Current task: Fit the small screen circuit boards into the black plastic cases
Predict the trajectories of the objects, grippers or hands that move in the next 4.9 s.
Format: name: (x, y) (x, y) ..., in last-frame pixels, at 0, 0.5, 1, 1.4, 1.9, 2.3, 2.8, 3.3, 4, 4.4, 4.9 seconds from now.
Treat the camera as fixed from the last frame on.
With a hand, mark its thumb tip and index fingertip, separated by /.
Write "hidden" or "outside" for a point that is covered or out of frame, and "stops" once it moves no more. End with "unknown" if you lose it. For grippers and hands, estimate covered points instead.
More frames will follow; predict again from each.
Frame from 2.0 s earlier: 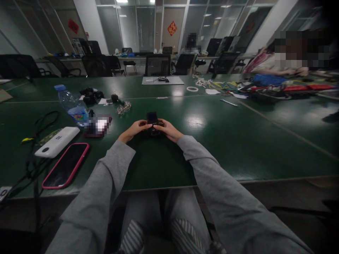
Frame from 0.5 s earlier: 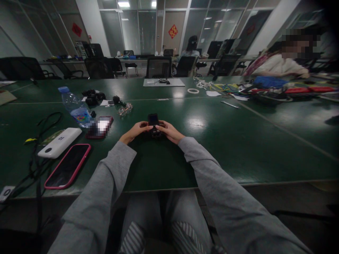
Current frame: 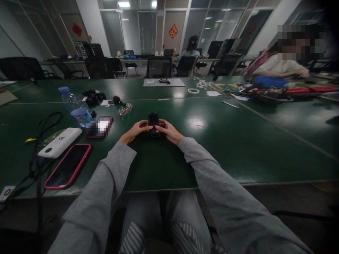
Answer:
left hand: (152, 127)/(151, 123) (151, 127)/(152, 124) (149, 121)/(151, 123) (147, 117)/(151, 122) (148, 119)/(149, 124) (148, 120)/(148, 125) (148, 120)/(148, 125) (147, 122)/(149, 123) (148, 126)/(150, 123) stops
right hand: (156, 127)/(156, 121) (156, 127)/(155, 120) (156, 126)/(155, 120) (155, 126)/(155, 120) (154, 125)/(153, 122) (150, 131)/(153, 121) (152, 132)/(156, 120) (154, 130)/(157, 120) stops

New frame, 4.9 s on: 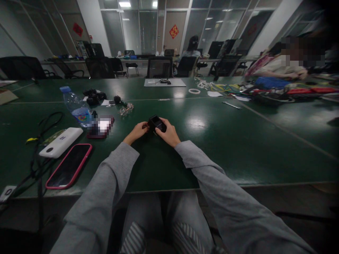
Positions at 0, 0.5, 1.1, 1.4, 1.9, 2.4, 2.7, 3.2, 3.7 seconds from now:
black plastic case: (157, 125) (161, 120) (171, 117) (174, 119) (169, 120) (164, 124) (161, 126) stops
left hand: (150, 128)/(151, 126) (151, 128)/(151, 126) (150, 128)/(151, 127) (150, 128)/(151, 125) (151, 124)/(151, 122) (152, 125)/(150, 120) stops
right hand: (157, 129)/(158, 118) (161, 123)/(163, 115) (171, 116)/(175, 111) (171, 119)/(177, 115) (167, 122)/(172, 116) (164, 123)/(167, 117) (164, 124)/(162, 119) stops

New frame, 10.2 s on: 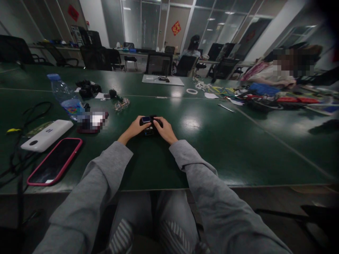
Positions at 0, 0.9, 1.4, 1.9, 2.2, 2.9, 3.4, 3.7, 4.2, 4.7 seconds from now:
black plastic case: (157, 123) (156, 123) (157, 121) (159, 116) (154, 118) (150, 121) stops
circuit board with small screen: (147, 125) (146, 124) (145, 122) (145, 123) (143, 122) (141, 122) stops
left hand: (149, 124)/(146, 118) (148, 125)/(143, 120) (148, 125)/(145, 115) (148, 124)/(145, 114) (147, 123)/(143, 114) (144, 122)/(140, 114) (145, 121)/(141, 113) (146, 122)/(142, 113) (144, 119)/(141, 112) (144, 119)/(140, 112)
right hand: (154, 121)/(153, 119) (153, 124)/(154, 117) (155, 124)/(157, 118) (159, 120)/(160, 112) (155, 123)/(155, 115) (152, 124)/(152, 117) (150, 125)/(154, 115) (149, 126)/(152, 115) stops

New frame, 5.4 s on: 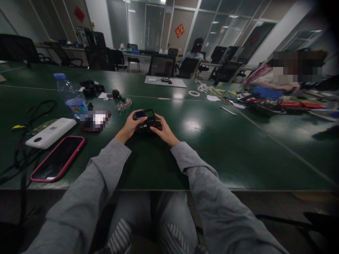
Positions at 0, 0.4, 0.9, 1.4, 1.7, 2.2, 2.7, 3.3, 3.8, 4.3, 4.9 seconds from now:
black plastic case: (151, 120) (152, 120) (154, 120) (154, 120) (154, 120) (157, 123) (157, 122) (157, 123) (157, 123) (157, 120) (157, 119)
circuit board with small screen: (141, 121) (141, 120) (145, 122) (145, 124) (145, 124) (146, 126) (146, 125) stops
left hand: (147, 118)/(142, 111) (147, 118)/(143, 110) (150, 125)/(147, 115) (150, 125)/(145, 117) (149, 124)/(142, 119) (150, 126)/(143, 122) (147, 127)/(145, 120) (149, 127)/(148, 115) stops
right hand: (151, 128)/(154, 114) (151, 128)/(155, 115) (155, 124)/(157, 119) (156, 123)/(158, 118) (157, 123)/(157, 118) (162, 122)/(161, 119) (157, 128)/(161, 117) (156, 128)/(160, 117) (156, 128)/(160, 117) (159, 127)/(160, 113) (160, 126)/(161, 113)

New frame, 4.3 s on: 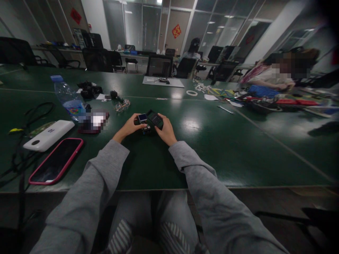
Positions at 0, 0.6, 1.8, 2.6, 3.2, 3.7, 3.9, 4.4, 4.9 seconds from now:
black plastic case: (155, 120) (155, 119) (156, 123) (158, 122) (163, 122) (222, 136) (301, 154) stops
circuit board with small screen: (144, 123) (144, 123) (145, 125) (145, 125) (145, 125) (145, 125) (144, 126) (145, 127) (153, 124)
left hand: (146, 126)/(143, 116) (146, 126)/(144, 116) (146, 127)/(143, 119) (146, 127)/(143, 119) (146, 127)/(143, 119) (146, 127)/(143, 119) (146, 127)/(143, 119) (142, 117)/(145, 120) (147, 124)/(146, 116)
right hand: (157, 127)/(158, 114) (158, 126)/(158, 113) (156, 127)/(159, 118) (160, 123)/(161, 118) (163, 127)/(168, 117) unknown

